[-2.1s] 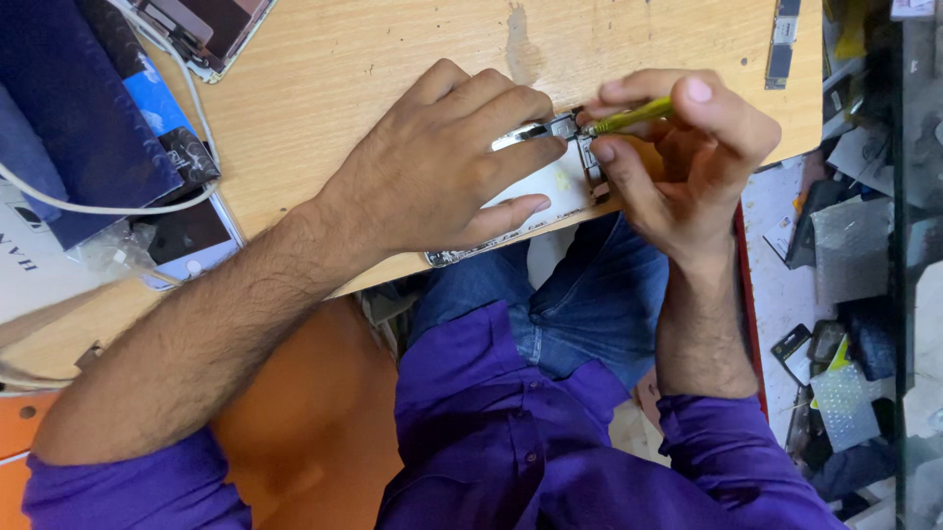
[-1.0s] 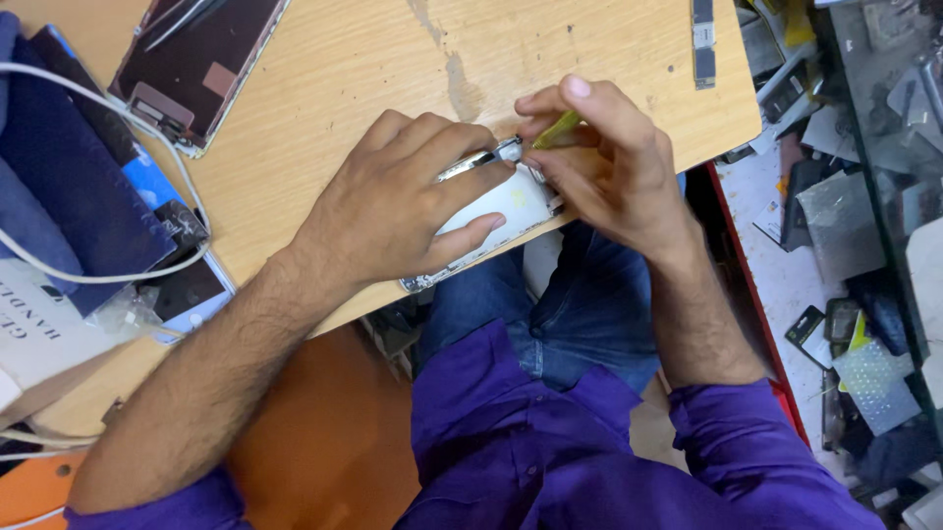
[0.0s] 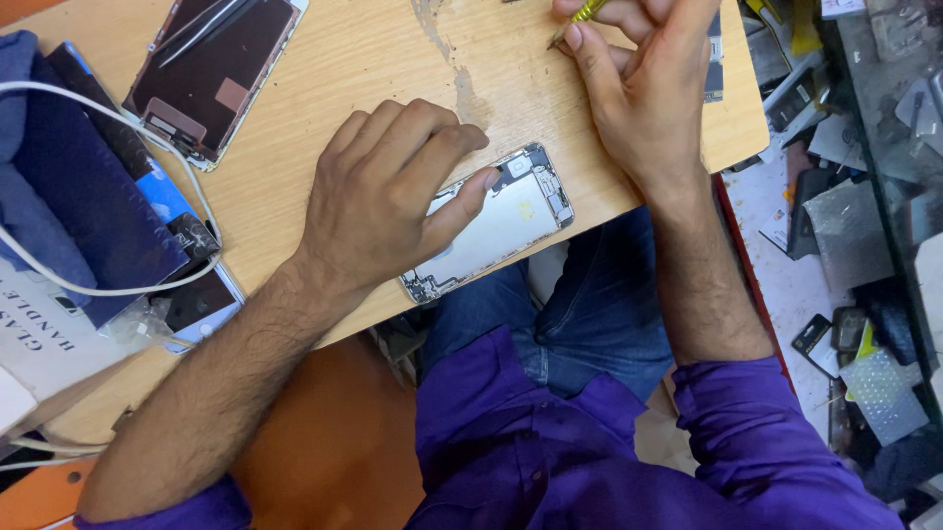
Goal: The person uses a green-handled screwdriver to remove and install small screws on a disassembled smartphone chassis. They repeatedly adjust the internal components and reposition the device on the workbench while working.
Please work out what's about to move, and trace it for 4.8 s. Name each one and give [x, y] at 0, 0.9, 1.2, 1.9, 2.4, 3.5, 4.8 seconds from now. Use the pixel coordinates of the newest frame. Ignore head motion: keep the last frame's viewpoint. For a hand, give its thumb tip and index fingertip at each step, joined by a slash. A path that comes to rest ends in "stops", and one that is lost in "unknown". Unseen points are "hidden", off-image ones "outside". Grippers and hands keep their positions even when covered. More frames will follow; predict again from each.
green-handled screwdriver: [592, 7] [608, 82] [615, 94] [592, 129] [599, 99] [557, 115] [639, 51]
silver smartphone chassis: [486, 225] [464, 220] [466, 219] [462, 219] [469, 216] [465, 223] [480, 221]
left hand: [493, 179]/[474, 145] [475, 158]/[463, 148] [471, 159]/[462, 148] [472, 168]/[463, 142] [485, 220]/[489, 179] [463, 197]/[458, 158] [455, 175]/[450, 148]
right hand: [583, 24]/outside [538, 121]/[700, 34] [545, 125]/[717, 59] [539, 145]/[714, 94] [561, 127]/[672, 44] [532, 145]/[578, 75] [618, 76]/outside

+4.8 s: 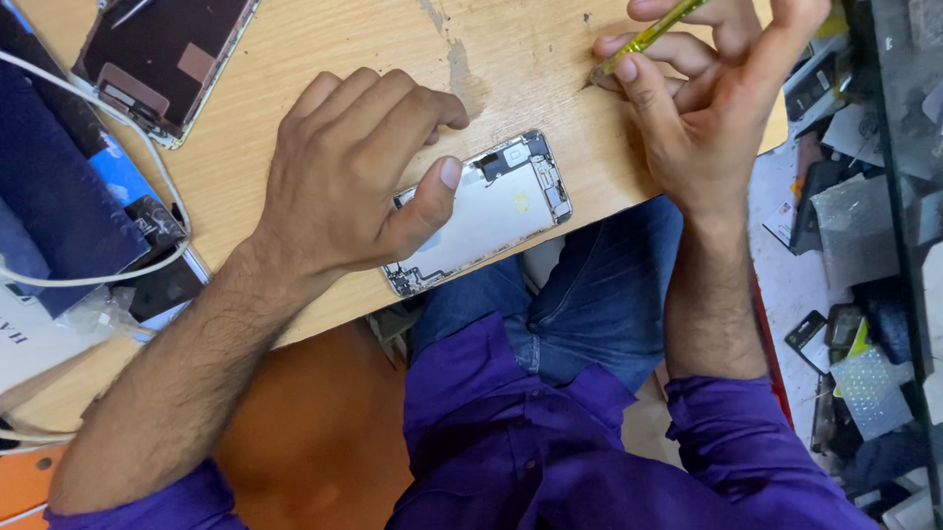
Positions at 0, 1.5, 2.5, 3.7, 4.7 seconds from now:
green-handled screwdriver: [663, 24] [609, 78] [606, 82] [596, 125] [587, 123]
silver smartphone chassis: [477, 215] [463, 206] stops
left hand: [451, 163]/[446, 131] [450, 155]/[442, 150] [453, 163]/[444, 152] [453, 167]/[440, 153] [449, 159]/[439, 145]
right hand: [637, 51]/outside [568, 124]/[695, 3] [573, 124]/[677, 33] [579, 139]/[644, 90] [555, 145]/[622, 98]

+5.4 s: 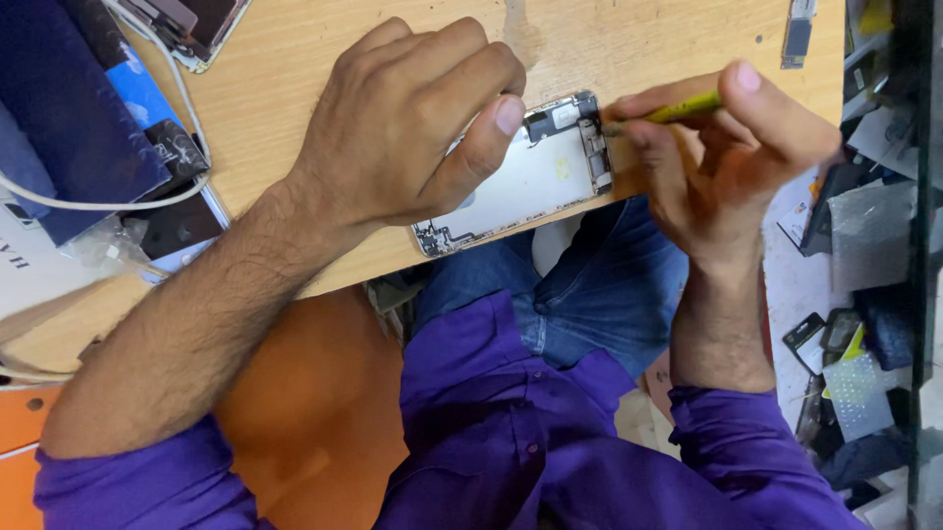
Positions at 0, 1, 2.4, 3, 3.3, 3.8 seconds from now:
green-handled screwdriver: [678, 109] [601, 157] [731, 178] outside outside outside
silver smartphone chassis: [513, 177] [512, 183] [538, 158] stops
narrow phone logic board: [800, 18] [800, 18] [800, 18] [800, 18] outside outside
left hand: [496, 107]/[487, 104] [478, 92]/[474, 92] outside [183, 27]/outside [235, 17]/outside [284, 12]/outside
right hand: [614, 123]/[741, 93] [561, 147]/[555, 115] [714, 110]/[715, 106] outside [892, 13]/outside [921, 36]/outside

